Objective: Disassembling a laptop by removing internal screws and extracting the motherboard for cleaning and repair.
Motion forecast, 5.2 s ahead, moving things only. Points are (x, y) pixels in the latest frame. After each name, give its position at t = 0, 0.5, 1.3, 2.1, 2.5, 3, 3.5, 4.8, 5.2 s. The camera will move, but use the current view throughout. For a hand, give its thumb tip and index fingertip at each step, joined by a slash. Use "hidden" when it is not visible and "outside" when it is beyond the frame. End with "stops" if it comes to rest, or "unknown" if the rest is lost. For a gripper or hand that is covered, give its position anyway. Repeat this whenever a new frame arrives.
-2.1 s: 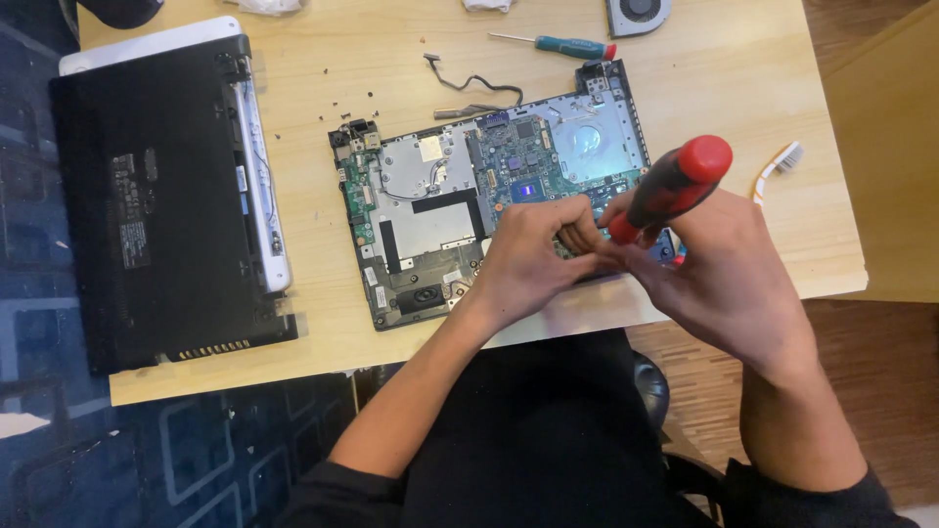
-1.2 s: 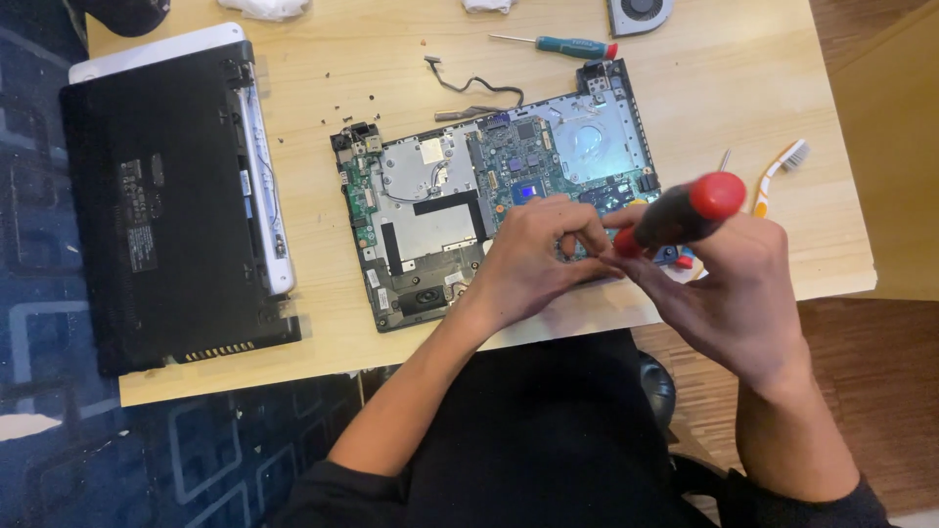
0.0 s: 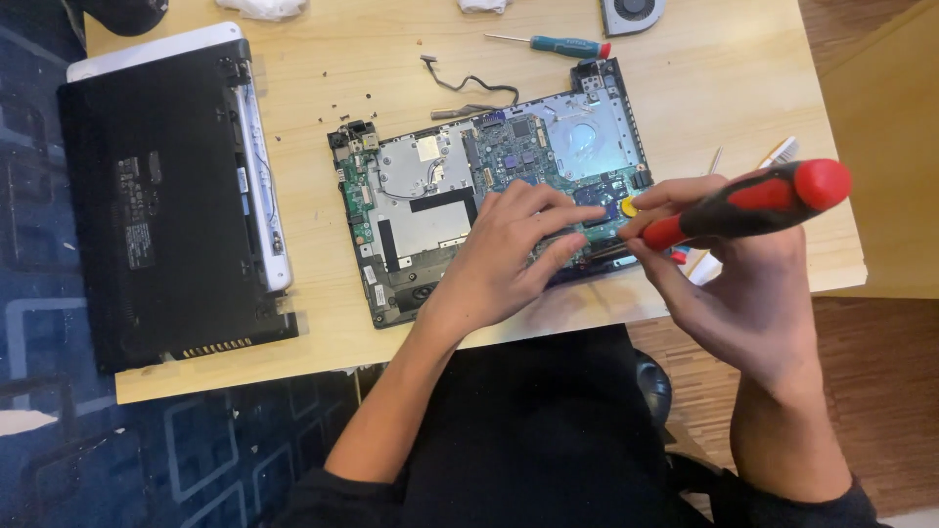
large red and black screwdriver: (704, 220) (760, 237) (589, 216) (527, 244) (545, 220) (546, 242) (532, 215) (519, 231) (495, 242)
left hand: (581, 238)/(604, 213) (490, 225)/(476, 211) (506, 263)/(506, 224) (503, 271)/(506, 266) (522, 267)/(506, 254) (531, 269)/(510, 248) (527, 283)/(513, 224) (521, 273)/(490, 269) (507, 273)/(473, 265)
right hand: (631, 239)/(639, 220) (648, 237)/(688, 217) (521, 247)/(537, 242) (509, 268)/(506, 266) (488, 257)/(503, 232) (499, 275)/(488, 241) (520, 254)/(509, 242) (487, 278)/(508, 251) (478, 262)/(483, 252)

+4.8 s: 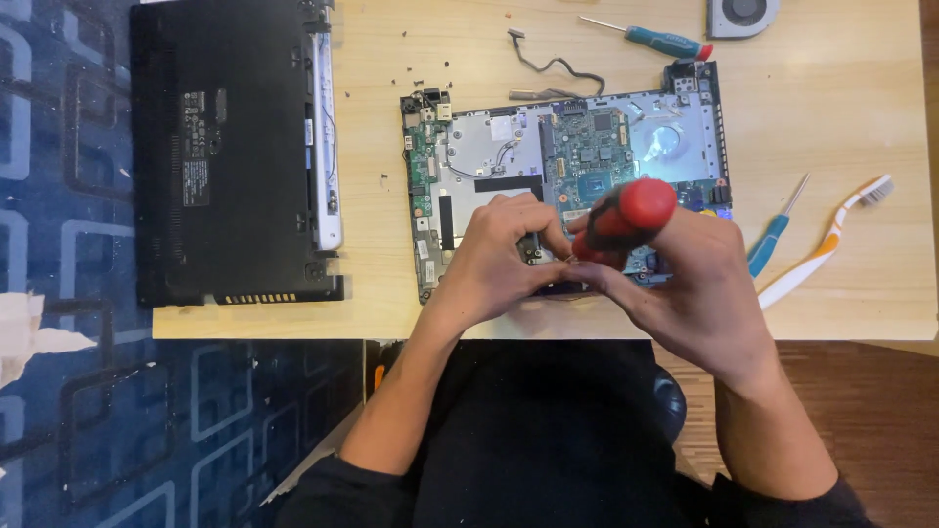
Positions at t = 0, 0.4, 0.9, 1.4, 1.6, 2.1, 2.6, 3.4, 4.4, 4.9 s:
large red and black screwdriver: (610, 229) (581, 236) (695, 227) (835, 236) (896, 227) (906, 219) (922, 248) outside outside outside
laptop motherboard: (605, 173) (605, 173) (605, 173) (605, 173) (605, 173) (605, 173) (623, 195) (641, 152) outside outside
left hand: (588, 271)/(558, 262) (570, 269)/(541, 256) (560, 291)/(593, 243) (569, 269)/(594, 244) (462, 209)/(461, 169) (448, 194)/(449, 171) (561, 233)/(536, 194) (571, 197)/(517, 113) outside outside
right hand: (566, 273)/(594, 247) (559, 254)/(568, 245) (618, 250)/(616, 241) (708, 231)/(740, 210) (753, 214)/(807, 197) (849, 218)/(896, 182) (845, 240)/(885, 232) (893, 258)/(922, 253) (874, 257)/(914, 261) (865, 257)/(904, 260)

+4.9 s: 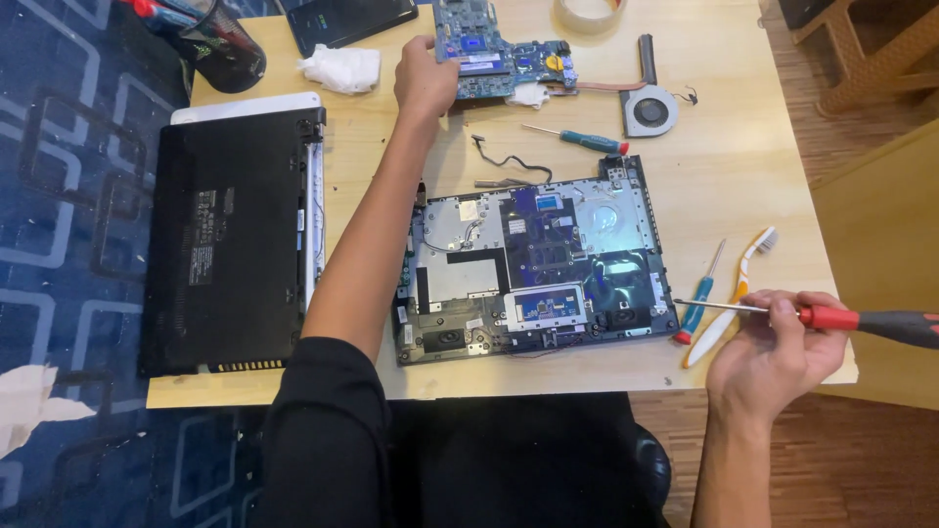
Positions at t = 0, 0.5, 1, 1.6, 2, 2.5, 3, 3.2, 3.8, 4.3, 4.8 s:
large red and black screwdriver: (854, 320) (834, 292) (771, 252) (735, 235) stops
white and orange toothbrush: (737, 296) (737, 296) (737, 296) (707, 273) (694, 268) (714, 275) (742, 294) (742, 294) (709, 255) (655, 225) (653, 215)
small rectangular metal bracket: (516, 226) (516, 226) hidden hidden hidden hidden (468, 108) (459, 122) stops
left hand: (450, 63)/(441, 44) (495, 100)/(480, 68) (543, 262)/(564, 187) (549, 257)/(564, 189) (547, 275)/(551, 217) (551, 253)/(548, 222) (491, 99)/(462, 57) (439, 104)/(437, 79) (602, 272)/(619, 205) (596, 276)/(600, 220) (597, 276)/(608, 213)
right hand: (774, 300)/(804, 301) (769, 288)/(789, 275) (754, 287)/(769, 267) (701, 305)/(714, 295) (700, 303)/(711, 284) (725, 305)/(757, 305) (753, 321)/(775, 318) (757, 322)/(776, 322) (721, 285)/(718, 261) (675, 261)/(659, 226) (670, 251)/(654, 219)

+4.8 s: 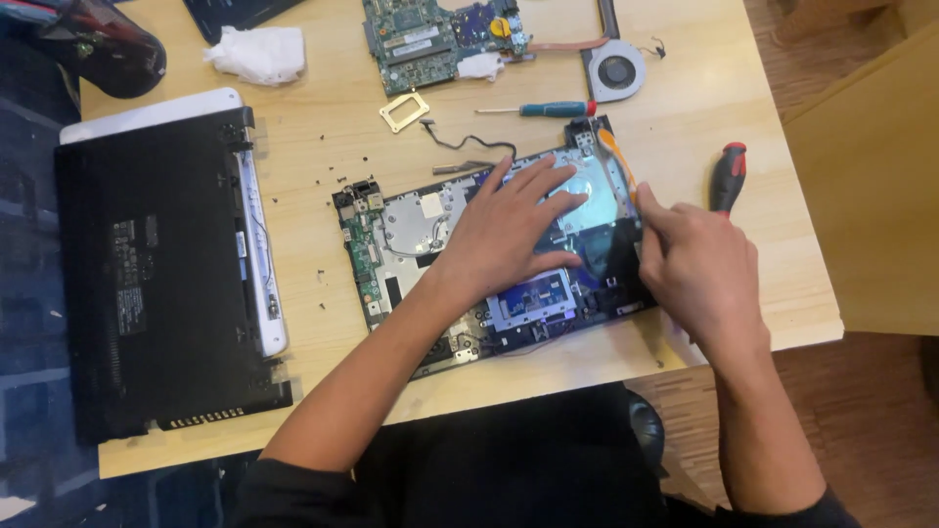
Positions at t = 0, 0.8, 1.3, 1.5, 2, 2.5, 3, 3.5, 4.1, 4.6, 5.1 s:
large red and black screwdriver: (723, 198) (723, 198) (723, 198) (723, 198) (723, 198) (723, 198) (723, 198) (723, 198) (683, 156) stops
white and orange toothbrush: (638, 202) (685, 293) (700, 325) (712, 341) (722, 352) (679, 330) (751, 309) (723, 289) (710, 200) (714, 318) (657, 247)
small teal screwdriver with red cap: (699, 269) (699, 269) (699, 269) (699, 269) (699, 269) (699, 269) (699, 269) (707, 282) (701, 208) (693, 207) (693, 207)
left hand: (580, 266)/(583, 196) (582, 272)/(589, 203) (578, 260)/(584, 196) (581, 258)/(585, 196) (580, 257)/(584, 195) (580, 257)/(586, 196) (567, 238)/(586, 199) (568, 239)/(589, 201) (568, 240)/(590, 202) (568, 237)/(590, 198) (572, 248)/(586, 201)
right hand: (655, 232)/(633, 197) (699, 331)/(680, 294) (719, 360)/(699, 320) (738, 375)/(716, 333) (741, 372)/(724, 338) (692, 358)/(684, 321) (767, 336)/(752, 319) (677, 319)/(716, 295) (700, 233)/(706, 199) (709, 341)/(719, 307) (666, 262)/(656, 234)

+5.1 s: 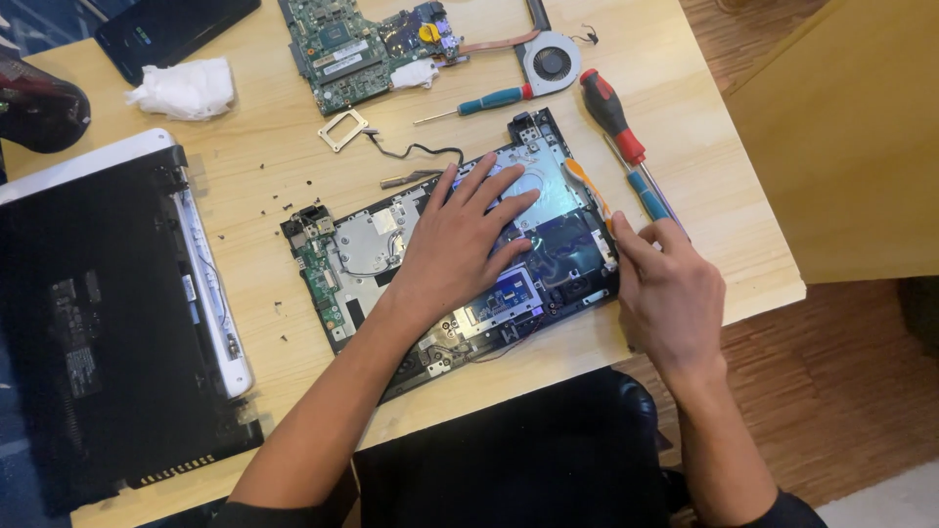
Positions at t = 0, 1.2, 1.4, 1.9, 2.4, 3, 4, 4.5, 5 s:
white and orange toothbrush: (612, 229) (661, 238) (655, 235) (647, 236) stops
left hand: (529, 242)/(536, 194) (490, 216)/(489, 200) (499, 239)/(490, 213) (483, 217)/(484, 212) (489, 226)/(490, 219) (491, 231)/(506, 224) (495, 245)/(497, 213) stops
right hand: (622, 243)/(608, 216) (671, 253)/(665, 245) (664, 247)/(662, 241) (659, 248)/(656, 241) stops

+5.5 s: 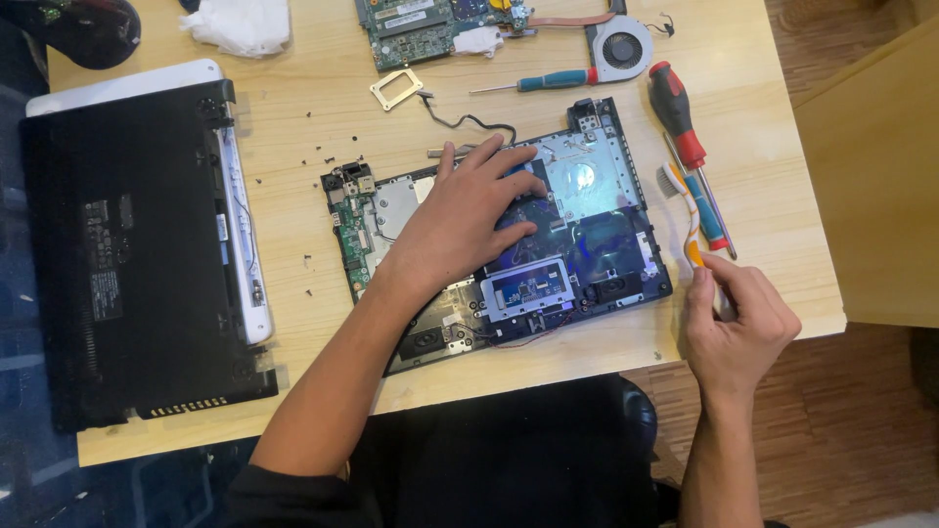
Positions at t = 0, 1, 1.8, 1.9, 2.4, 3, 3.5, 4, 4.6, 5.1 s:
large red and black screwdriver: (685, 139) (685, 139) (685, 139) (679, 138) (653, 148) (673, 145) (848, 196) (770, 206) (734, 220) (782, 239)
left hand: (535, 229)/(542, 197) (536, 229)/(543, 198) (539, 232)/(543, 197) (538, 232)/(543, 197) (537, 234)/(540, 193) (537, 232)/(540, 196) (540, 231)/(547, 195) (539, 236)/(545, 193) (540, 234)/(552, 183) (722, 263)/(756, 250)
right hand: (707, 264)/(701, 259) (701, 259)/(711, 262) (706, 242)/(709, 235) (695, 246)/(702, 238) (686, 248)/(695, 230) (704, 242)/(691, 238) (700, 266)/(707, 254) (667, 264)/(674, 253) (656, 271)/(664, 269) (688, 278)/(677, 282)

